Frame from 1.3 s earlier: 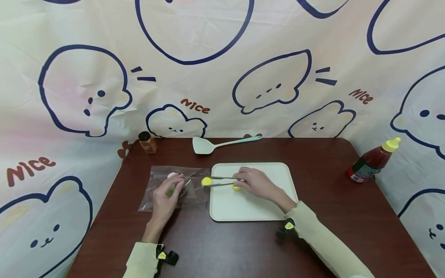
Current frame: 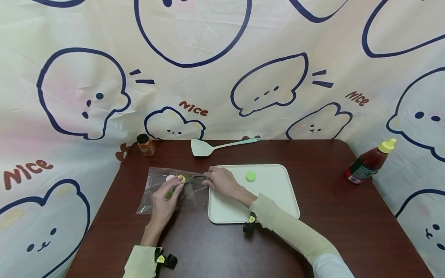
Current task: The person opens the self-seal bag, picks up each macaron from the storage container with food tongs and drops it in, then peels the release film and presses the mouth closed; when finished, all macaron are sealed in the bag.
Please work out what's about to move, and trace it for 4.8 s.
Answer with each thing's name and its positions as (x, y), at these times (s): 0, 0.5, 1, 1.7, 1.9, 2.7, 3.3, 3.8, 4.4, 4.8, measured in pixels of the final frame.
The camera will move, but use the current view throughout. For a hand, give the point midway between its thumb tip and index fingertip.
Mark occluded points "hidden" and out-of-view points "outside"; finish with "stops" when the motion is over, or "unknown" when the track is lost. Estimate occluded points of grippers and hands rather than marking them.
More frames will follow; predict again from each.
metal food tongs: (200, 178) (201, 179) (213, 183) (225, 181) (225, 180) (234, 178) (247, 187) (255, 190) stops
right hand: (199, 180) (200, 181) (215, 185) (226, 184) (228, 183) (237, 181) (248, 189) (256, 194) stops

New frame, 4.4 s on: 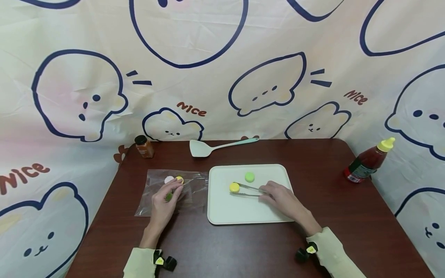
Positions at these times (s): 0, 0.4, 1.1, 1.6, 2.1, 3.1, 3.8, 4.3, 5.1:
metal food tongs: (254, 192) (254, 190) (252, 190) (246, 187) (229, 184) (198, 192) (207, 190) (217, 188) (253, 180)
yellow macaron: (234, 188) (234, 187) (233, 187) (226, 184) (208, 183) (179, 199) stops
right hand: (255, 195) (254, 194) (253, 192) (247, 189) (230, 186) (199, 194) (208, 192) (219, 189) (250, 183)

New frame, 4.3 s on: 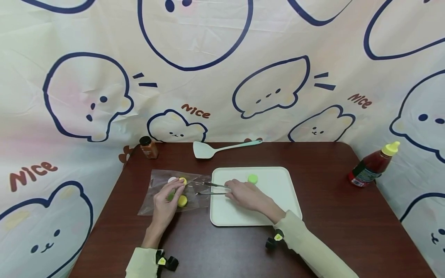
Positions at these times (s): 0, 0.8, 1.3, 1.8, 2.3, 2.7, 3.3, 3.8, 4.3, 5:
metal food tongs: (220, 189) (255, 182) (268, 184) (267, 185) (267, 185) (267, 186) (260, 187) (239, 188) (212, 188) (202, 188)
green macaron: (252, 178) (252, 178) (252, 178) (253, 179) (252, 178) (251, 179) (243, 180) (222, 184) (194, 188) (185, 190)
right hand: (221, 190) (253, 185) (266, 187) (267, 190) (268, 191) (267, 191) (260, 191) (240, 192) (214, 191) (203, 191)

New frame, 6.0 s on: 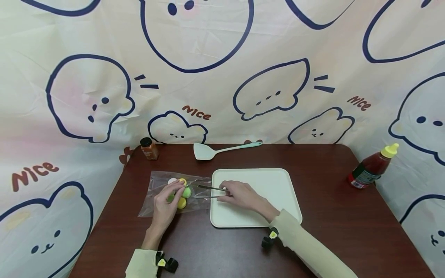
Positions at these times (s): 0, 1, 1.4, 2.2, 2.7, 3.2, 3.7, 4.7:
metal food tongs: (216, 192) (262, 188) (280, 188) (317, 188) (318, 189) (318, 190) (320, 197) (320, 197)
right hand: (214, 195) (262, 194) (280, 195) (316, 195) (317, 195) (317, 195) (320, 186) (209, 209)

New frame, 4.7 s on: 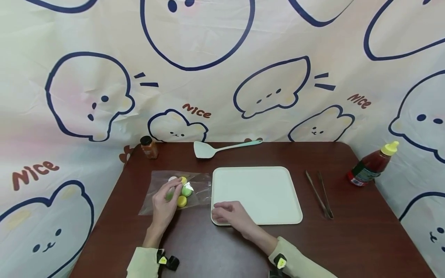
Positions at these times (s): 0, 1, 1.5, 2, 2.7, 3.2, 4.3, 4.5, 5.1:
clear self-seal bag: (176, 192) (176, 192) (176, 192) (176, 193) (180, 196) (176, 226) (249, 218) (248, 214) (250, 206)
yellow macaron: (183, 180) (183, 180) (183, 180) (183, 180) (182, 187) (181, 212) (242, 221) (242, 218) (246, 215)
yellow macaron: (181, 201) (181, 201) (181, 201) (181, 201) (177, 206) (185, 234) (265, 221) (265, 222) (263, 217)
green macaron: (187, 191) (187, 191) (187, 191) (187, 191) (184, 197) (188, 220) (253, 223) stops
green macaron: (170, 196) (170, 196) (170, 196) (170, 198) (169, 201) (173, 234) (260, 229) stops
white macaron: (172, 179) (172, 179) (172, 179) (172, 179) (171, 199) (170, 214) (235, 228) (237, 224) (238, 222)
white macaron: hidden hidden hidden hidden (170, 192) (168, 225) (246, 229) stops
left hand: (177, 185) (179, 186) (180, 187) (180, 184) (197, 181) (191, 192) (216, 204) (216, 198) (219, 181)
right hand: (209, 207) (191, 201) (190, 203) (186, 207) (179, 219) (199, 245) (272, 200) (272, 195) (272, 183)

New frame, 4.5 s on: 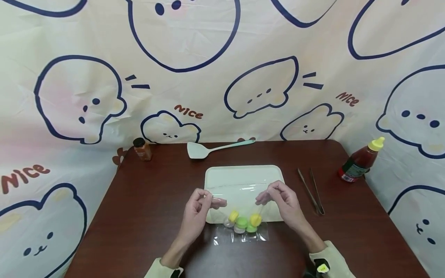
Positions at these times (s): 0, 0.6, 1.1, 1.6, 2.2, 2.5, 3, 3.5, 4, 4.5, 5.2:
clear self-seal bag: (240, 212) (241, 203) (242, 198) (239, 186) (237, 206) stops
yellow macaron: (234, 216) (238, 213) (240, 207) (237, 193) (235, 216) stops
yellow macaron: (256, 219) (255, 214) (255, 208) (251, 193) (250, 218) stops
green macaron: (242, 222) (242, 219) (243, 213) (248, 199) (239, 221) stops
green macaron: (252, 228) (253, 225) (253, 218) (251, 222) (248, 227) stops
white macaron: (229, 222) (230, 221) (231, 212) (228, 199) (226, 227) stops
white macaron: (239, 229) (241, 227) (241, 219) (240, 224) (238, 229) stops
left hand: (208, 197) (211, 180) (212, 175) (210, 169) (209, 181) (210, 181) stops
right hand: (263, 192) (263, 181) (264, 175) (267, 173) (260, 183) (261, 170) (212, 178) (210, 177) (212, 177) (215, 177) (218, 174)

